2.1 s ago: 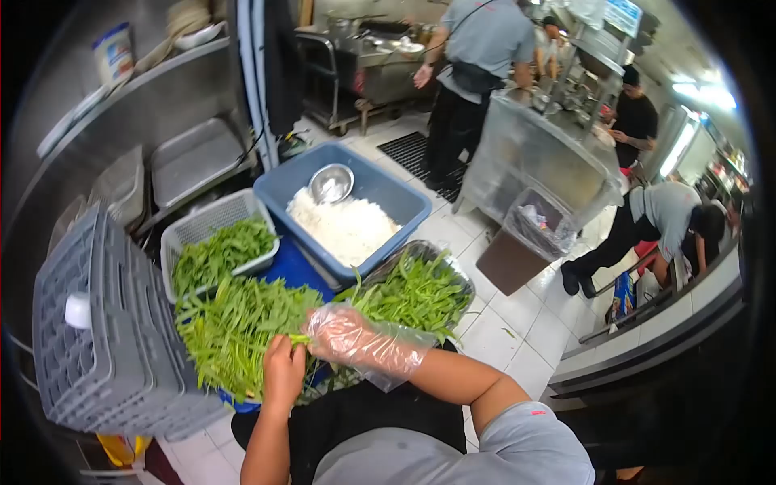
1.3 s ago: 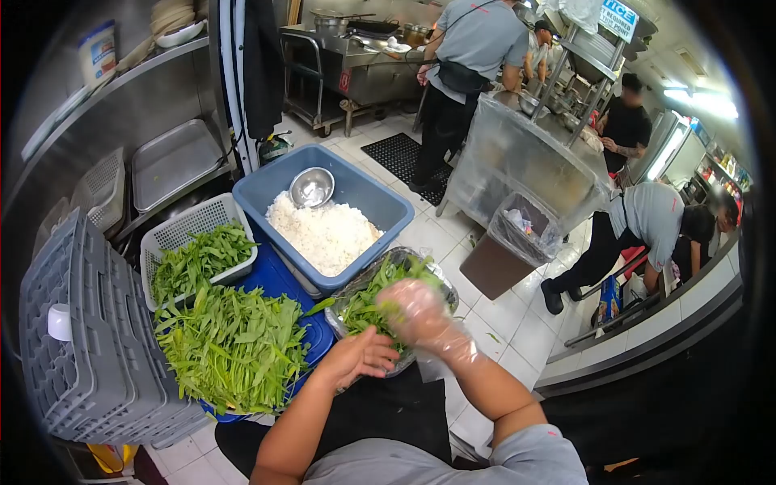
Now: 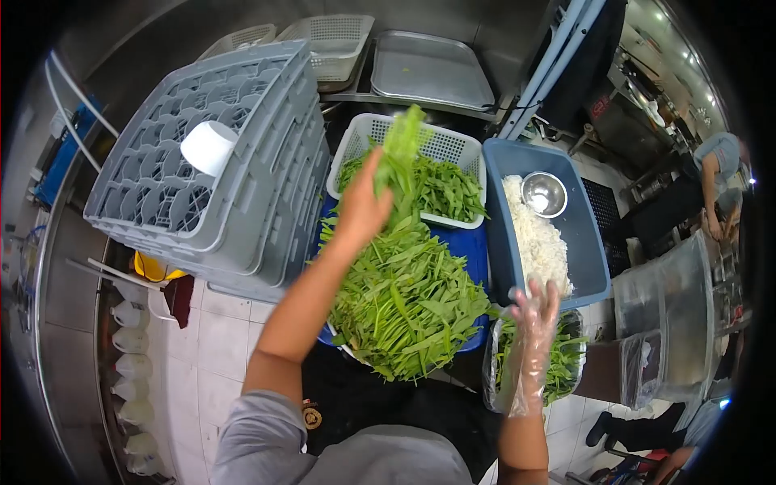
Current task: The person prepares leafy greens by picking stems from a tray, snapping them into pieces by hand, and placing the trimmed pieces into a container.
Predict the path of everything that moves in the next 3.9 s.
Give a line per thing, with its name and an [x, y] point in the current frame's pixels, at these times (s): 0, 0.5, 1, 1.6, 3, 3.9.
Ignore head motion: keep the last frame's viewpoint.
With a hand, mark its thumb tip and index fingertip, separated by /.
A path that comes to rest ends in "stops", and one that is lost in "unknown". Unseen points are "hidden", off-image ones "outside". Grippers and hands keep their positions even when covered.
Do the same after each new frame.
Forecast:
bunch of leafy greens: [399, 164] [392, 172] [395, 178] [441, 185] hidden hidden
left hand: [386, 191]/[376, 146] [392, 180]/[371, 171] [393, 201]/[386, 199] [458, 216]/[447, 201] [354, 332]/[351, 320] [419, 375]/[420, 369]
right hand: [531, 302]/[550, 279] [510, 355]/[525, 338] [494, 365]/[507, 348] [496, 368]/[503, 355] [460, 406]/[465, 391] [436, 361]/[443, 352]

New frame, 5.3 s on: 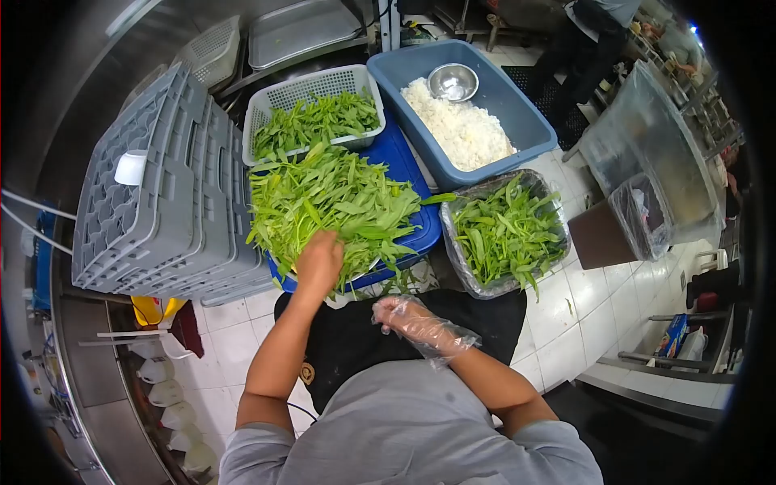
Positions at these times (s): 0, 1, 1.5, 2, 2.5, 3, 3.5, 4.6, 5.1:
leafy green sprig: hidden hidden hidden [312, 198] [402, 224] [520, 213] [522, 238] [524, 261] [461, 291]
left hand: [344, 245]/[335, 235] [496, 242]/[478, 205] [329, 265]/[321, 259] [292, 198]/[302, 208] [371, 230]/[376, 228] [474, 233]/[474, 211] [518, 237]/[517, 230] [335, 276]/[334, 264] [335, 284]/[341, 263]
right hand: [378, 310]/[377, 318] [403, 303]/[395, 300] [412, 295]/[407, 299] [395, 298]/[391, 303] [428, 249]/[426, 232] [548, 220]/[546, 218] [514, 250]/[512, 246] [543, 233]/[539, 228] [461, 260]/[457, 260]

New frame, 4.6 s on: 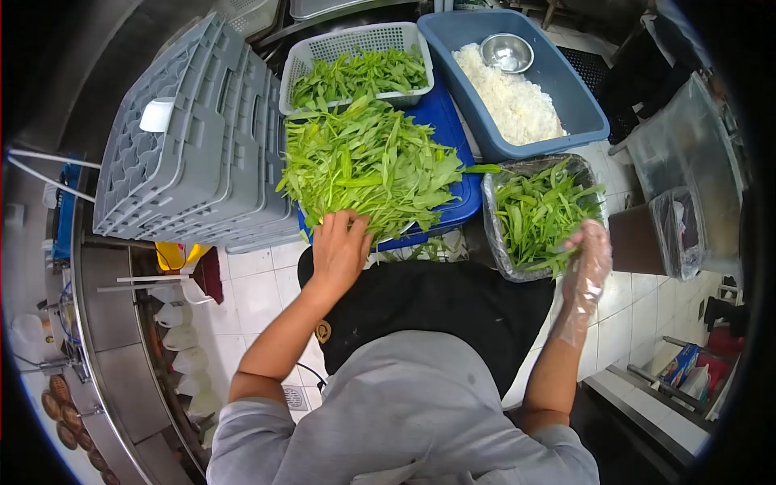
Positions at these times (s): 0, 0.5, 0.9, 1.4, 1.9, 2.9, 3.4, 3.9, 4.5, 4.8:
leafy green sprig: [565, 252] [496, 272] [481, 278] [463, 289] [432, 256] [484, 294] [408, 273] [467, 288] hidden hidden
bunch of leafy green stems: hidden hidden hidden hidden hidden hidden hidden hidden [305, 133] [314, 146]
left hand: [366, 236]/[366, 224] [365, 245]/[373, 223] [365, 217]/[358, 215] [360, 210]/[355, 204] [343, 180]/[345, 181] [382, 239]/[375, 243] [412, 260]/[424, 270] [368, 236]/[364, 226] [268, 160]/[277, 165] [318, 177]/[316, 173]
right hand: [588, 227]/[585, 220] [501, 238]/[497, 238] [486, 250]/[481, 251] [462, 265]/[457, 268] [431, 255]/[437, 234] [480, 257]/[477, 261] [413, 284]/[407, 262] [466, 257]/[461, 264] [387, 218]/[394, 204] [400, 220]/[404, 213]

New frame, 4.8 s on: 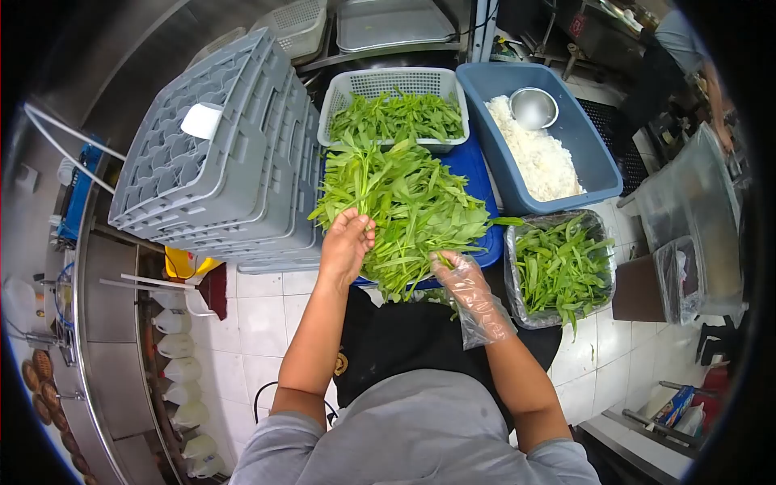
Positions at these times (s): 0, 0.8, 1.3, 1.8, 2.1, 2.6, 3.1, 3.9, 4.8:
bunch of leafy green stems: [361, 184] [485, 222] [566, 263] [563, 278] [588, 284] [575, 308] [561, 323] [470, 313] [473, 308]
left hand: [362, 215]/[360, 211] [458, 243]/[451, 237] [537, 258]/[534, 257] [547, 261]/[544, 260] [554, 254]/[551, 240] [588, 270]/[590, 266] [474, 288]/[472, 282] [430, 310]/[431, 299] [425, 285]/[432, 295]
right hand: [434, 265]/[435, 258] [502, 220]/[503, 227] [567, 280]/[574, 267] [563, 290]/[566, 280] [598, 287]/[590, 295] [609, 290]/[598, 288] [601, 289]/[592, 290] [450, 320]/[443, 299] [467, 275]/[462, 278]

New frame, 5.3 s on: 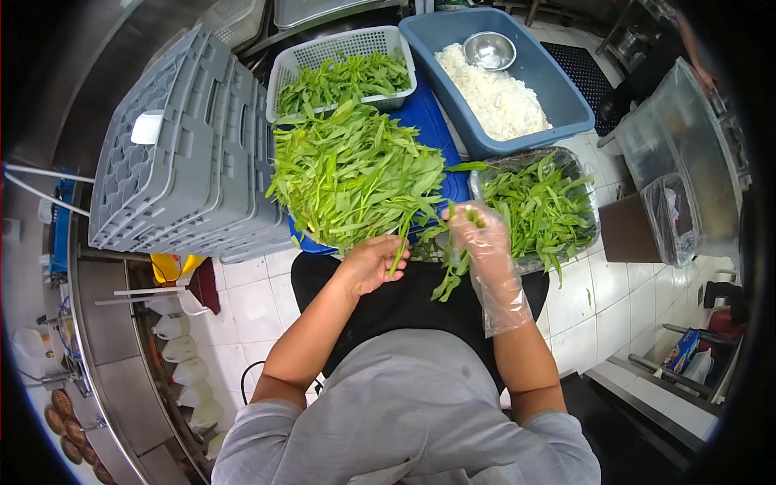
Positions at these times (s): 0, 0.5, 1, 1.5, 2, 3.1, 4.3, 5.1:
bunch of leafy green stems: [456, 257] [477, 272] [459, 254] [554, 248] [577, 273] [461, 251] [533, 252] [464, 239]
long leafy green stem: [409, 224] [411, 167] [457, 213] [535, 241] hidden hidden hidden hidden
thin leafy green stem: hidden hidden hidden hidden [409, 209] [472, 218] hidden hidden
leafy green stem: hidden hidden hidden hidden hidden hidden [363, 189] [484, 206]
left hand: [395, 233]/[406, 241] [371, 252]/[370, 247] [428, 254]/[425, 248] [510, 245]/[510, 236] [415, 239]/[413, 234] [425, 228]/[431, 237] [362, 215]/[356, 207] [437, 233]/[436, 231]
right hand: [451, 215]/[447, 215] [506, 221]/[498, 224] [464, 258]/[451, 237] [582, 206]/[577, 209] [609, 241]/[603, 240] [457, 260]/[454, 239] [528, 238]/[532, 226] [460, 246]/[459, 228]

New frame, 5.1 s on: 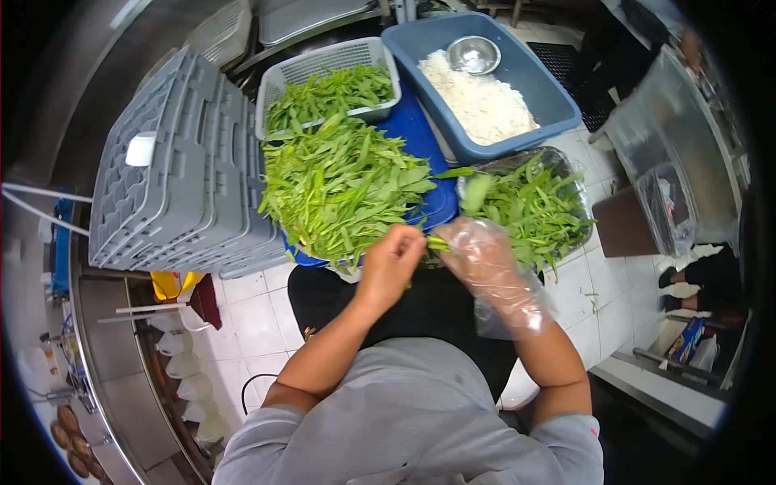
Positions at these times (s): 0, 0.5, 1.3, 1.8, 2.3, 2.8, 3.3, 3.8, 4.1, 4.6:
bunch of leafy green stems: [449, 246] [581, 278] [473, 283] [429, 286] [466, 273] [466, 285] [459, 291] [450, 295] [452, 300] [436, 302]
leafy green stem: hidden hidden hidden hidden hidden hidden hidden [292, 184] [270, 156] [303, 137]
left hand: [421, 241]/[421, 240] [519, 245]/[513, 222] [277, 199]/[278, 201] [315, 201]/[323, 200] [341, 208]/[343, 205] [317, 182]/[309, 177] [276, 155]/[281, 156] [297, 203]/[289, 202] [248, 180]/[243, 175] [277, 187]/[270, 178]
right hand: [446, 253]/[443, 235] [601, 238]/[598, 237] [483, 250]/[481, 250] [426, 265]/[425, 248] [471, 250]/[472, 241] [473, 253]/[472, 250] [463, 264]/[462, 257] [449, 267]/[449, 264] [451, 271]/[452, 267] [429, 278]/[430, 268]

